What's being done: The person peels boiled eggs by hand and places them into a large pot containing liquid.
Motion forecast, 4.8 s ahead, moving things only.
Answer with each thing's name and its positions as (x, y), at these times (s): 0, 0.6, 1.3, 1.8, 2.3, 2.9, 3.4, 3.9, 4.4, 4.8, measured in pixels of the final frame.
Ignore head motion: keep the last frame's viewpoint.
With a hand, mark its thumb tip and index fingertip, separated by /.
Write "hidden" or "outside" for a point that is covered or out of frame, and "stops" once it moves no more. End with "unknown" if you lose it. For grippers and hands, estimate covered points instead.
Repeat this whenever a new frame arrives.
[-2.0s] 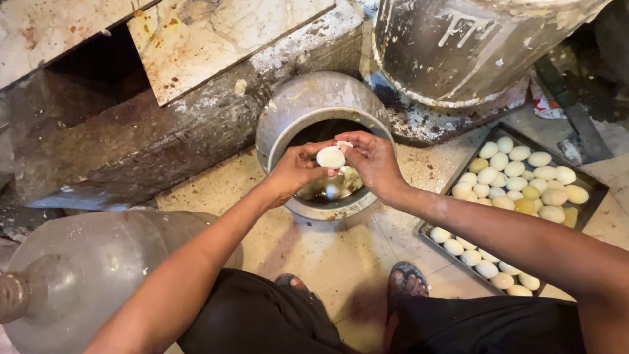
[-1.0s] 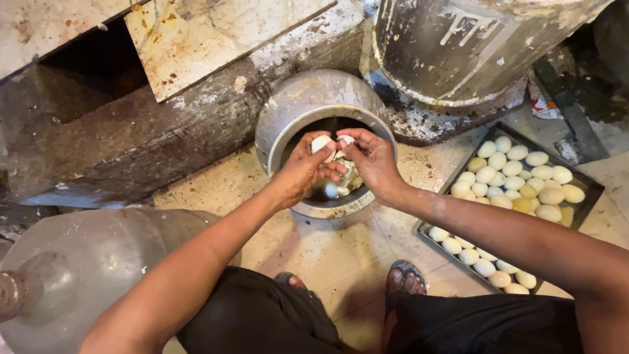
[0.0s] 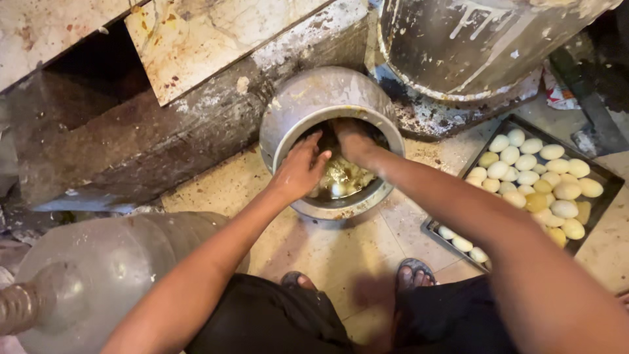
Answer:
white boiled egg: (328, 158) (338, 168) (502, 147) hidden hidden hidden hidden hidden hidden hidden
left hand: (327, 154)/(316, 134) (329, 149)/(325, 137) (338, 152)/(333, 135) (333, 154)/(335, 141) (323, 139)/(328, 124) (328, 159)/(332, 145) (319, 167)/(323, 140) (319, 159)/(329, 142) (331, 171)/(318, 136) (343, 175)/(337, 147)
right hand: (336, 147)/(333, 134) (336, 182)/(336, 161) (488, 165)/(490, 143) (516, 146)/(512, 138) (302, 176)/(302, 176) (337, 192)/(327, 189) (345, 161)/(335, 154) (303, 191)/(298, 185) (328, 155)/(326, 153) (345, 151)/(343, 151)

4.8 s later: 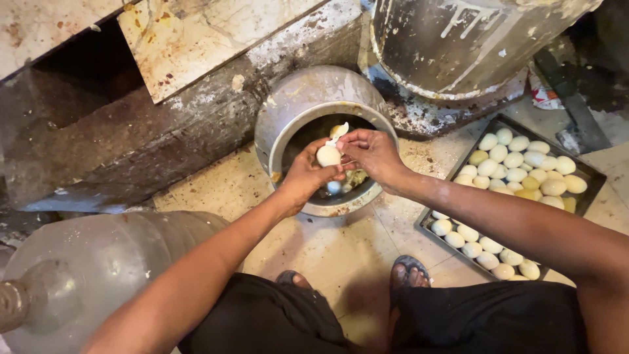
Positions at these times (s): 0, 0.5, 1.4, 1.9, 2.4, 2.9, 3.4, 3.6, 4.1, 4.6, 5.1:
white boiled egg: (328, 155) (313, 150) (511, 163) hidden hidden hidden hidden hidden (498, 145) stops
left hand: (339, 168)/(332, 141) (325, 154)/(323, 148) (367, 144)/(376, 125) (353, 111)/(351, 100) (344, 155)/(353, 139) (319, 170)/(325, 151) (319, 170)/(324, 145) (312, 176)/(316, 154) (325, 159)/(323, 147) (325, 153)/(317, 136) (325, 150)/(318, 133)
right hand: (340, 144)/(338, 145) (335, 149)/(326, 150) (506, 168)/(509, 153) (356, 172)/(346, 163) (345, 161)/(337, 155) (323, 188)/(320, 178) (324, 190)/(325, 184) (327, 191)/(328, 187) (322, 150)/(315, 139) (323, 137)/(319, 132) (326, 134)/(323, 127)

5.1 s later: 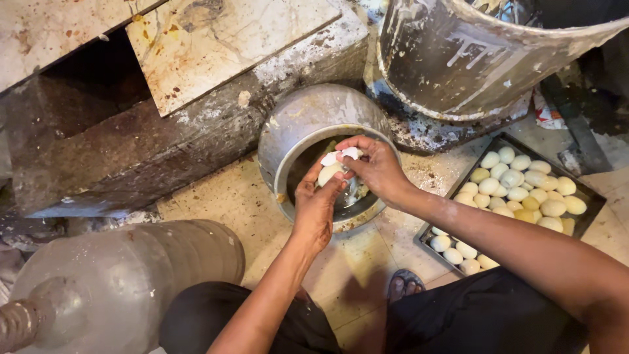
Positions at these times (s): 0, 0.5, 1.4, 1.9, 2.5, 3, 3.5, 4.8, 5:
left hand: (338, 175)/(331, 155) (303, 164)/(330, 159) (298, 149)/(304, 156) (309, 155)/(297, 136) (278, 186)/(268, 143) (282, 187)/(274, 147) (297, 208)/(309, 188) (314, 156)/(313, 159) (312, 165)/(310, 159)
right hand: (339, 159)/(336, 150) (332, 188)/(321, 158) (485, 219)/(488, 213) (325, 191)/(323, 190) (317, 184)/(325, 180) (333, 181)/(331, 171) (316, 197)/(318, 194) (333, 182)/(320, 153) (325, 205)/(316, 191)

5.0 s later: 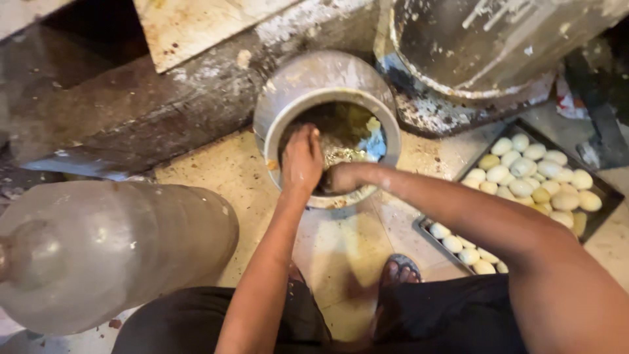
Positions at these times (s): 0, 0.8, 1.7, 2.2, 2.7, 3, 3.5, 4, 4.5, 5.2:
white boiled egg: hidden (318, 139) (328, 137) (327, 144) (318, 151) (327, 146) (343, 142) (363, 137) (498, 190) hidden
left hand: (313, 136)/(311, 130) (312, 144)/(313, 135) (327, 142)/(322, 126) (319, 147)/(322, 127) (325, 148)/(322, 141) (304, 135)/(325, 147) (310, 141)/(299, 136) (307, 136)/(304, 131) (355, 153)/(344, 144) (328, 161)/(329, 159)
right hand: (324, 179)/(316, 165) (319, 145)/(315, 133) (334, 133)/(331, 125) (346, 131)/(344, 125) (347, 160)/(336, 137) (325, 158)/(322, 137) (316, 128)/(312, 122) (339, 121)/(347, 138) (478, 199)/(500, 198) (348, 148)/(345, 149)

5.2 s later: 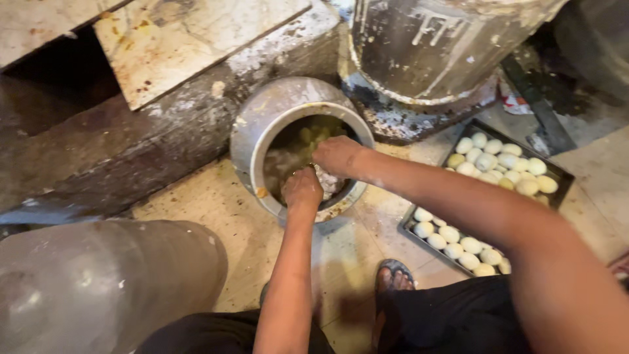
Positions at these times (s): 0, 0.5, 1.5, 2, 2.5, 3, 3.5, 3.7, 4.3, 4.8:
left hand: (310, 179)/(311, 177) (303, 146)/(306, 134) (293, 146)/(294, 138) (301, 153)/(300, 140) (298, 169)/(282, 158) (307, 162)/(309, 150) (315, 160)/(310, 144) (318, 161)/(309, 143) (309, 163)/(301, 144) (306, 160)/(305, 146)
right hand: (328, 164)/(326, 165) (325, 168)/(323, 160) (323, 191)/(312, 181) (319, 197)/(313, 187) (323, 200)/(317, 189) (323, 156)/(315, 147) (326, 144)/(320, 137) (326, 150)/(316, 138) (338, 137)/(332, 128) (322, 151)/(319, 145)

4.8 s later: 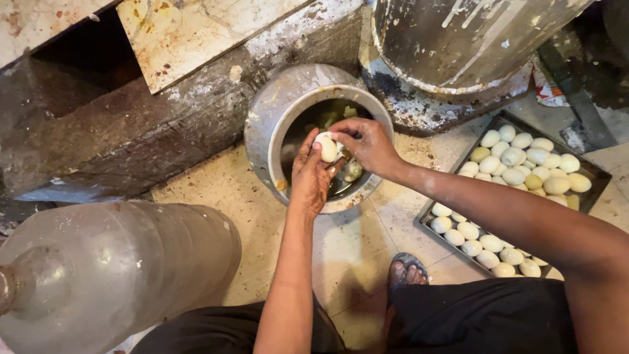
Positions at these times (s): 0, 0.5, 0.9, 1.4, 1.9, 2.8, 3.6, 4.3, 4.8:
white boiled egg: (327, 147) (326, 149) (321, 144) (317, 150) (357, 146) (441, 138) hidden hidden hidden
small brown boiled potato: hidden hidden hidden hidden hidden hidden hidden (322, 154) (321, 133)
left hand: (317, 146)/(317, 132) (322, 144)/(325, 130) (308, 139)/(320, 139) (305, 142)/(313, 138) (331, 172)/(320, 153) (319, 160)/(324, 142) (328, 163)/(324, 160) (306, 142)/(301, 129) (321, 138)/(317, 122)
right hand: (334, 137)/(332, 131) (333, 143)/(331, 136) (331, 150)/(328, 136) (330, 149)/(323, 126) (316, 135)/(315, 120) (428, 154)/(432, 139) (345, 152)/(342, 150) (329, 164)/(315, 146) (327, 139)/(324, 126)

